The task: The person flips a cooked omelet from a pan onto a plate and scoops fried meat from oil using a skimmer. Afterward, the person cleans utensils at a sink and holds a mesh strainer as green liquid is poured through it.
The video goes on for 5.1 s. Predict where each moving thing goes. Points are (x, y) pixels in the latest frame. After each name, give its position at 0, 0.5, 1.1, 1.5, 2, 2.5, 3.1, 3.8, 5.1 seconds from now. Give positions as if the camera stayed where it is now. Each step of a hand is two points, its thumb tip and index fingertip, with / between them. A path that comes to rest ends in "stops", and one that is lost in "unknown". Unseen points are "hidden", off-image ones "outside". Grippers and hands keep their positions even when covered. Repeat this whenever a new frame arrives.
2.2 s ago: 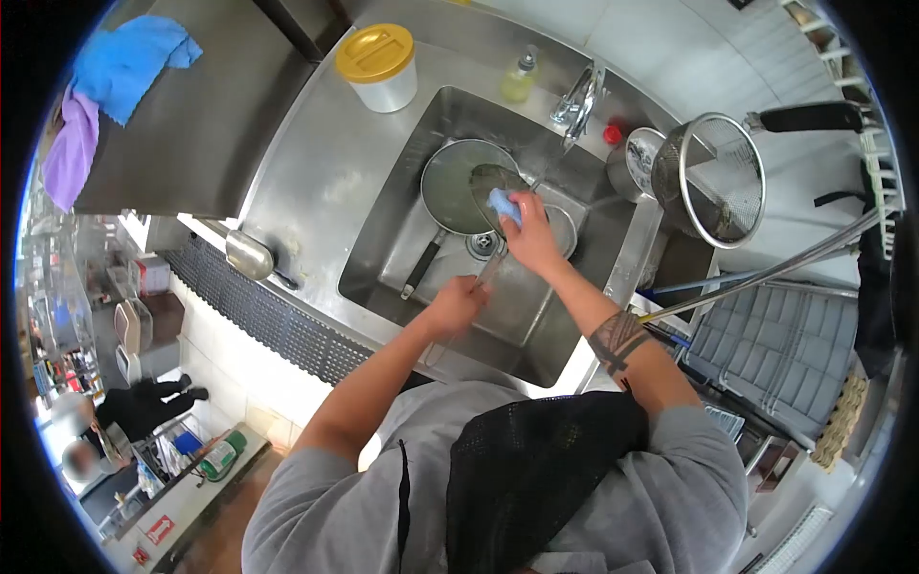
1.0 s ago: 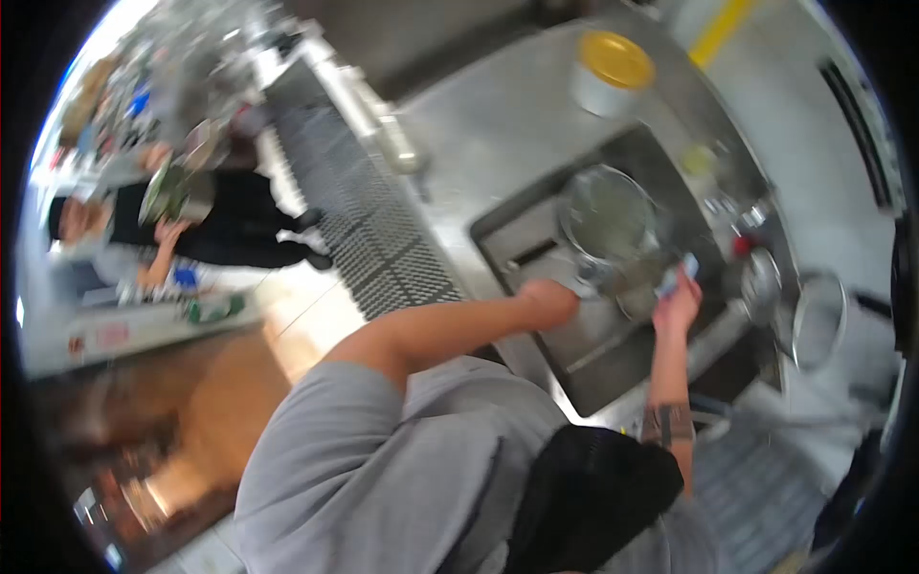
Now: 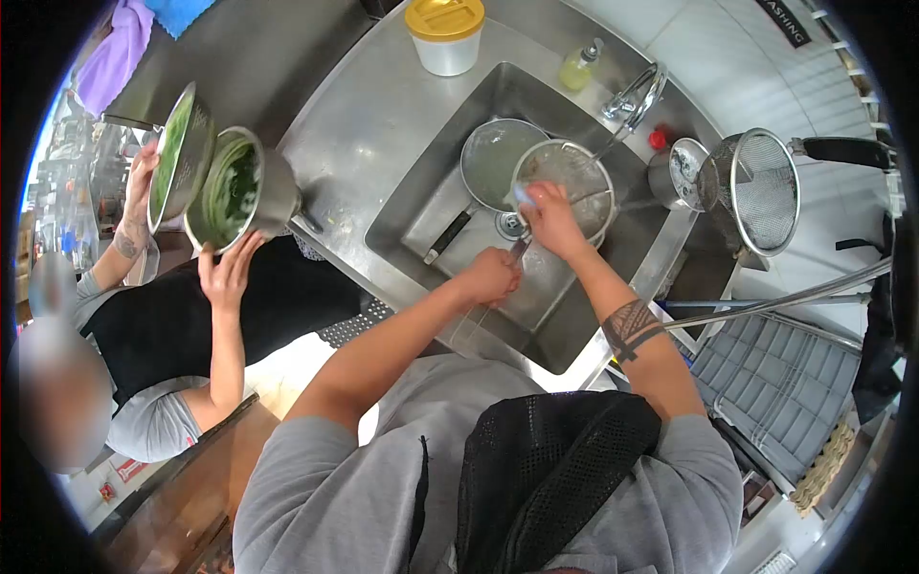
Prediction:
long-handled wire mesh strainer: (566, 191) (582, 206) (555, 183) (567, 193) (572, 192) (572, 207) (569, 173) (579, 150) (594, 192)
blue sponge: (523, 195) (559, 172) (583, 181) (579, 171) (565, 171) (529, 188) (598, 181) (672, 178) (625, 177)
left hand: (523, 272)/(517, 283) (523, 285)/(515, 289) (509, 257)/(510, 265) (522, 273)/(521, 281) (519, 277)/(517, 283) (513, 285)/(501, 291) (532, 217)/(519, 217) (602, 176)/(601, 179) (516, 253)/(512, 248)
right hand: (539, 197)/(542, 182) (558, 187)/(557, 172) (584, 194)/(586, 180) (575, 186)/(580, 172) (571, 187)/(575, 178) (542, 192)/(542, 181) (692, 162)/(701, 158) (671, 161)/(678, 164) (622, 176)/(620, 179)

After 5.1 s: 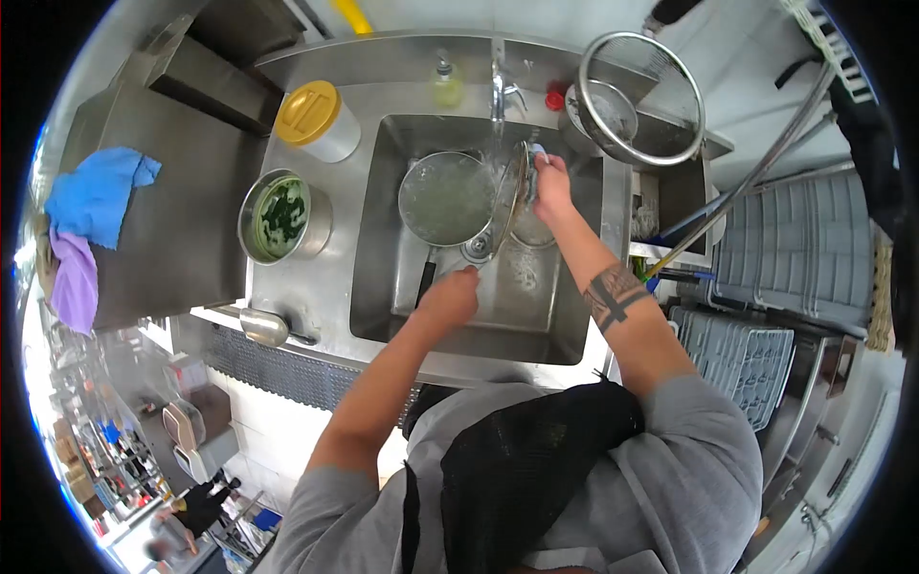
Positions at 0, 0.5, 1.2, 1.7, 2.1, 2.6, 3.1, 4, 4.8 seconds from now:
long-handled wire mesh strainer: (514, 189) (465, 182) (491, 158) (482, 185) (475, 181) (508, 164) (449, 155) (444, 171) (456, 163)
blue sponge: (537, 156) (521, 158) (488, 158) (468, 227) (595, 100) (590, 115) stops
left hand: (473, 283)/(469, 280) (460, 255)/(464, 257) (481, 245)/(480, 252) (467, 267)/(466, 273) (480, 209)/(482, 225) (484, 148)/(492, 149) (489, 173)/(496, 170) (475, 172)/(483, 170) (485, 159)/(495, 159)
right hand: (536, 156)/(537, 159) (519, 164)/(524, 145) (490, 178)/(486, 162) (474, 212)/(469, 206) (568, 108)/(572, 101) (473, 115)/(468, 131) (456, 122)/(454, 139) (465, 121)/(467, 132) (461, 134)/(468, 146)

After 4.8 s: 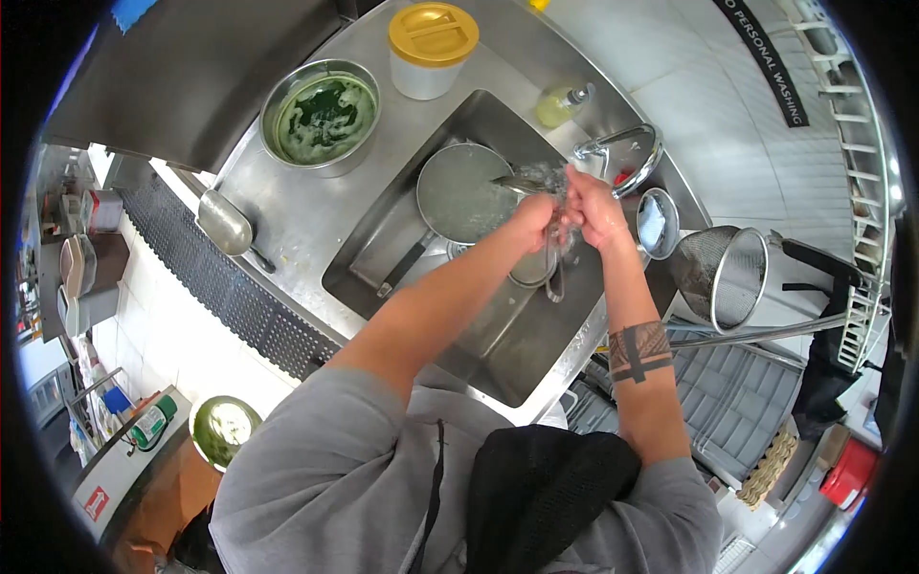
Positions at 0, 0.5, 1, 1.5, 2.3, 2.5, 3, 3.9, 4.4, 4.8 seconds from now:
long-handled wire mesh strainer: (531, 187) (555, 226) (557, 205) (549, 232) (546, 197) (537, 251) (496, 247) (310, 234) (187, 195) (275, 138)
left hand: (558, 202)/(568, 210) (543, 263)/(544, 273) (548, 263)/(549, 269) (556, 270)/(557, 284) (565, 249)/(567, 260) (515, 301)/(516, 313) (421, 330)/(414, 325) (218, 308)/(217, 291) (160, 304)/(154, 293) (203, 257)/(197, 240)
right hand: (568, 175)/(566, 189) (584, 175)/(570, 169) (554, 179)/(548, 189) (563, 180)/(549, 191) (598, 177)/(602, 173) (598, 170)/(601, 169) (589, 207)/(584, 207) (480, 72)/(491, 75) (269, 276)/(280, 271) (378, 255)/(384, 250)

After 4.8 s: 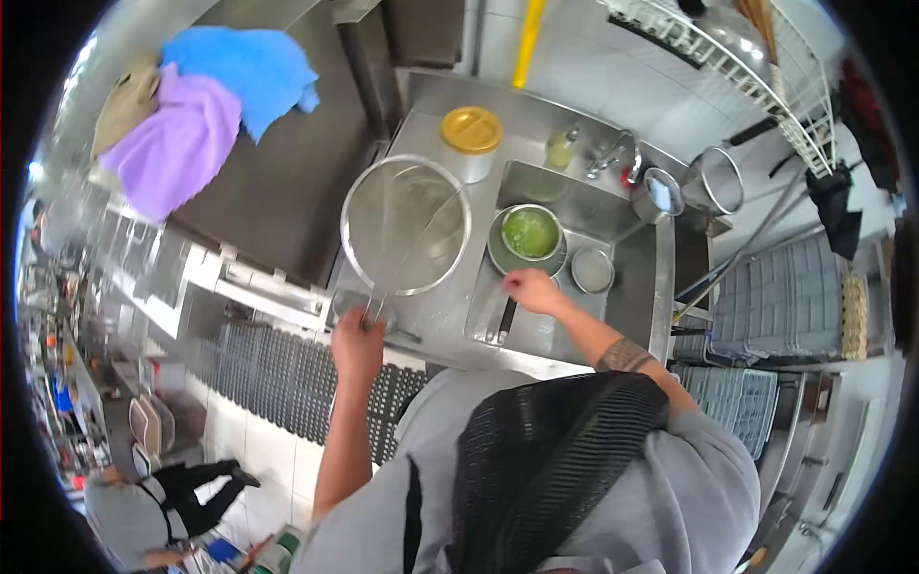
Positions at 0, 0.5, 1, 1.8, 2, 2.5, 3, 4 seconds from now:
long-handled wire mesh strainer: (405, 225) (421, 204) (428, 198) stops
translucent plastic container: (470, 161) (470, 161) (484, 164) (529, 296) (510, 318) (480, 335) (459, 291) (435, 291)
yellow lid: (471, 129) (471, 129) (478, 132) (574, 288) (547, 305) (494, 311) (514, 167) (459, 160)
left hand: (380, 321)/(366, 312) (373, 269)/(365, 251) (369, 280)/(357, 257) (482, 284)/(502, 269) (472, 301)/(497, 292) (455, 296)/(494, 298) (416, 286)/(446, 273) (412, 326)/(425, 327)
right hand: (506, 288)/(506, 286) (536, 229)/(539, 238) (495, 137)/(496, 137) (575, 274)/(568, 270) (558, 299)/(548, 291) (532, 322)/(530, 317) (513, 161)/(505, 163) (482, 245)/(481, 261)

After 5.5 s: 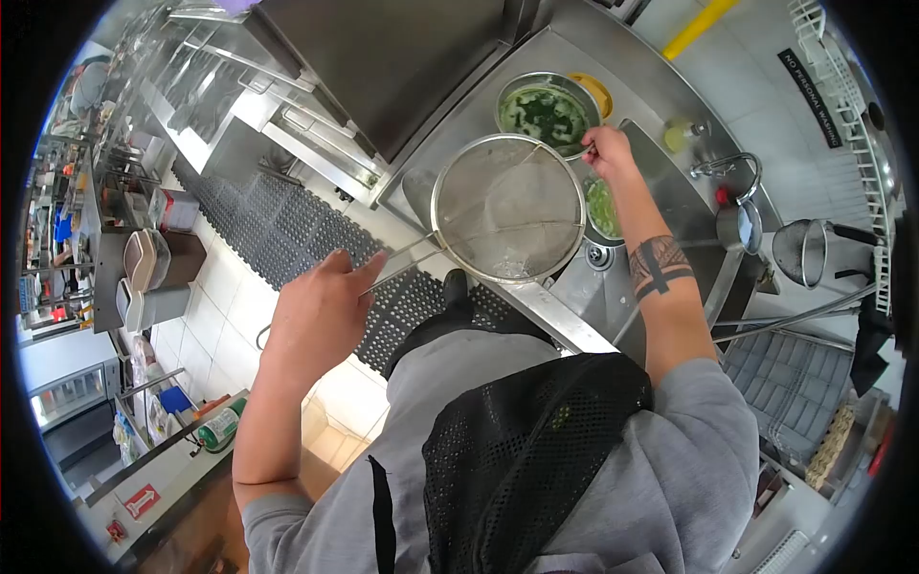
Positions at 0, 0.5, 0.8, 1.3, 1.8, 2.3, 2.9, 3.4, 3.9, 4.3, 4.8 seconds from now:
long-handled wire mesh strainer: (508, 208) (521, 229) (530, 241) (534, 251) (527, 255) stops
steel pot of green liquid: (547, 116) (604, 104) (611, 117) (608, 129) (599, 134) stops
left hand: (365, 300)/(380, 259) (412, 358)/(417, 314) (437, 379)/(437, 338) (440, 385)/(440, 344) (433, 389)/(434, 348) (431, 391)/(431, 351) (429, 391)/(430, 351) (429, 390)/(430, 349) (430, 390)/(429, 352) (429, 389)/(428, 351) (422, 394)/(425, 355)
right hand: (585, 136)/(588, 135) (649, 122)/(657, 119) (658, 130)/(673, 129) (659, 137)/(675, 139) (651, 136)/(668, 138) stops

